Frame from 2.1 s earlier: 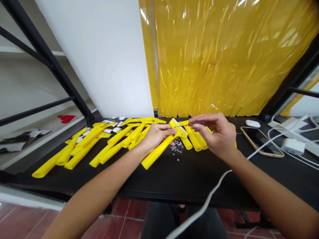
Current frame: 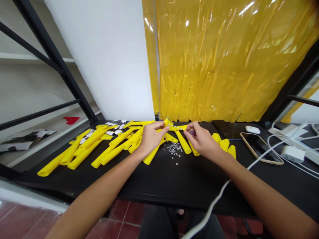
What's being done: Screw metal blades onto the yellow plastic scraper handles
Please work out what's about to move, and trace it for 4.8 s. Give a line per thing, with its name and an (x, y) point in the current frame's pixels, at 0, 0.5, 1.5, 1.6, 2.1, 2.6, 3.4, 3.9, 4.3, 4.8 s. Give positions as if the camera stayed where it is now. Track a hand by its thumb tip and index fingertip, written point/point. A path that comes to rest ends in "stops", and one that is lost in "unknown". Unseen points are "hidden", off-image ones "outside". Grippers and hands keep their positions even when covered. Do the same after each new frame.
yellow scraper with metal blade: (158, 143) (158, 143) (158, 144) (157, 144) (154, 135) (155, 136) (163, 154) (166, 151) (163, 156) (163, 155)
small screwdriver: (185, 130) (184, 131) (186, 133) (185, 134) (179, 153) (178, 155) (187, 137) (188, 131) (187, 134) (184, 132)
left hand: (170, 128)/(170, 130) (170, 127)/(169, 131) (171, 130)/(170, 134) (170, 129)/(170, 132) (164, 121)/(162, 121) (162, 121)/(162, 125) (182, 140)/(181, 146) (177, 129)/(184, 138) (184, 140)/(182, 147) (183, 141)/(180, 149)
right hand: (185, 132)/(187, 132) (185, 133)/(183, 136) (185, 133)/(188, 141) (184, 134)/(187, 142) (180, 154)/(180, 157) (180, 155)/(181, 158) (177, 140)/(176, 140) (181, 135)/(181, 135) (180, 136)/(179, 135) (179, 136)/(181, 137)

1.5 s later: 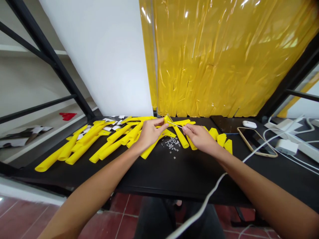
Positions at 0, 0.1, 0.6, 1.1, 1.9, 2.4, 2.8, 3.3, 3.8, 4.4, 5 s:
yellow scraper with metal blade: (156, 139) (155, 138) (152, 130) (152, 131) (160, 149) (164, 145) (161, 150) (161, 149) (162, 146) (164, 141) (151, 133)
small screwdriver: (183, 127) (183, 128) (176, 148) (176, 149) (184, 131) (185, 126) (185, 128) (182, 127) (181, 126) (185, 123) (175, 139)
left hand: (169, 125)/(168, 129) (168, 124)/(168, 127) (162, 116)/(160, 116) (159, 116)/(160, 120) (179, 135)/(179, 141) (175, 124)/(182, 133) (181, 134)/(180, 141) (181, 135)/(178, 143) (181, 137)/(175, 146) (172, 141)/(181, 128) (163, 123)/(154, 127)
right hand: (183, 128)/(186, 136) (182, 128)/(184, 136) (178, 149)/(178, 151) (178, 150)/(179, 153) (175, 135)/(174, 135) (179, 129)/(178, 130) (178, 130)/(176, 130) (177, 131)/(179, 131) (175, 132)/(179, 132) (179, 129)/(189, 132) (176, 140)/(175, 140)

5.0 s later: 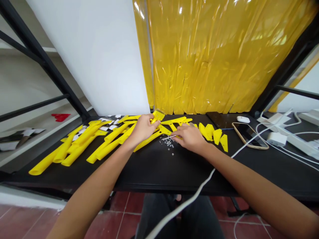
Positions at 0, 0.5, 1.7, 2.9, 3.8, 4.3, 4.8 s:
yellow scraper with metal blade: (149, 131) (148, 133) (152, 139) (150, 134) (152, 135) (151, 134) (149, 132)
small screwdriver: (172, 136) (172, 140) (181, 123) (177, 121) stops
left hand: (160, 121)/(151, 125) (164, 124)/(155, 126) (172, 129)/(165, 129) (164, 119)/(158, 122) (165, 122)/(158, 128) (163, 120)/(157, 127) (161, 120)/(156, 126)
right hand: (173, 137)/(172, 137) (173, 140)/(173, 141) (173, 124)/(172, 124) (179, 125)/(175, 123) (179, 127)/(175, 122) (180, 123)/(180, 121) (180, 123)/(178, 126)

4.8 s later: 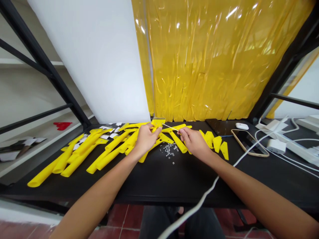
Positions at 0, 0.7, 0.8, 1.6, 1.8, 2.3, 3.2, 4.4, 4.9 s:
left hand: (162, 128)/(157, 134) (163, 128)/(158, 133) (163, 128)/(158, 133) (164, 130)/(159, 133) (165, 130)/(161, 132) (164, 129)/(160, 133) (164, 131)/(161, 134) (165, 131)/(163, 135) (164, 127)/(163, 126)
right hand: (181, 131)/(179, 134) (180, 130)/(181, 133) (180, 129)/(180, 135) (180, 131)/(181, 133) (181, 130)/(181, 137) (180, 131)/(181, 132) (181, 131)/(183, 136) (181, 130)/(183, 137) (180, 130)/(185, 138)

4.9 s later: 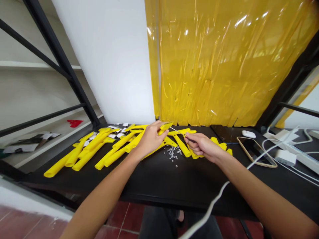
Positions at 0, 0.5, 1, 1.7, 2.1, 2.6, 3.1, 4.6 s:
yellow scraper with metal blade: (156, 139) (120, 145) (95, 148) (101, 150) stops
small screwdriver: (184, 135) (193, 140) (184, 146) (191, 131) (206, 124) (203, 137) (205, 131) (187, 138)
yellow plastic scraper handle: (182, 145) (182, 145) (181, 144) (180, 131) (162, 138) (166, 145) (167, 146) (162, 146)
metal scraper blade: hidden hidden hidden hidden (202, 143) (200, 142) (201, 142) (179, 138)
right hand: (184, 133)/(188, 142) (191, 140)/(195, 141) (180, 149)/(185, 149) (189, 136)/(195, 144) (201, 127)/(197, 131) (200, 142)/(204, 144) (201, 136)/(202, 138) (179, 142)/(180, 144)

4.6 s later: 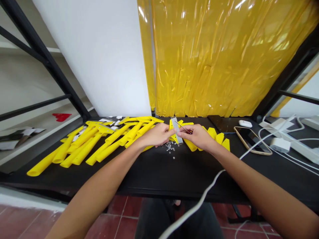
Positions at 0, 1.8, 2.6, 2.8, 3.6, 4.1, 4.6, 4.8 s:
small screwdriver: (185, 129) hidden (190, 124) (191, 124) (185, 126) (187, 126) (183, 127) (184, 127)
metal scraper blade: (177, 130) (169, 127) (177, 131) (178, 131) (179, 129) (180, 132) stops
left hand: (179, 131)/(169, 139) (171, 128)/(160, 136) (178, 132)/(171, 141) (176, 131)/(171, 139) (180, 133)/(171, 139) (180, 135)/(171, 139) (179, 137)/(170, 141) (179, 136)/(170, 142)

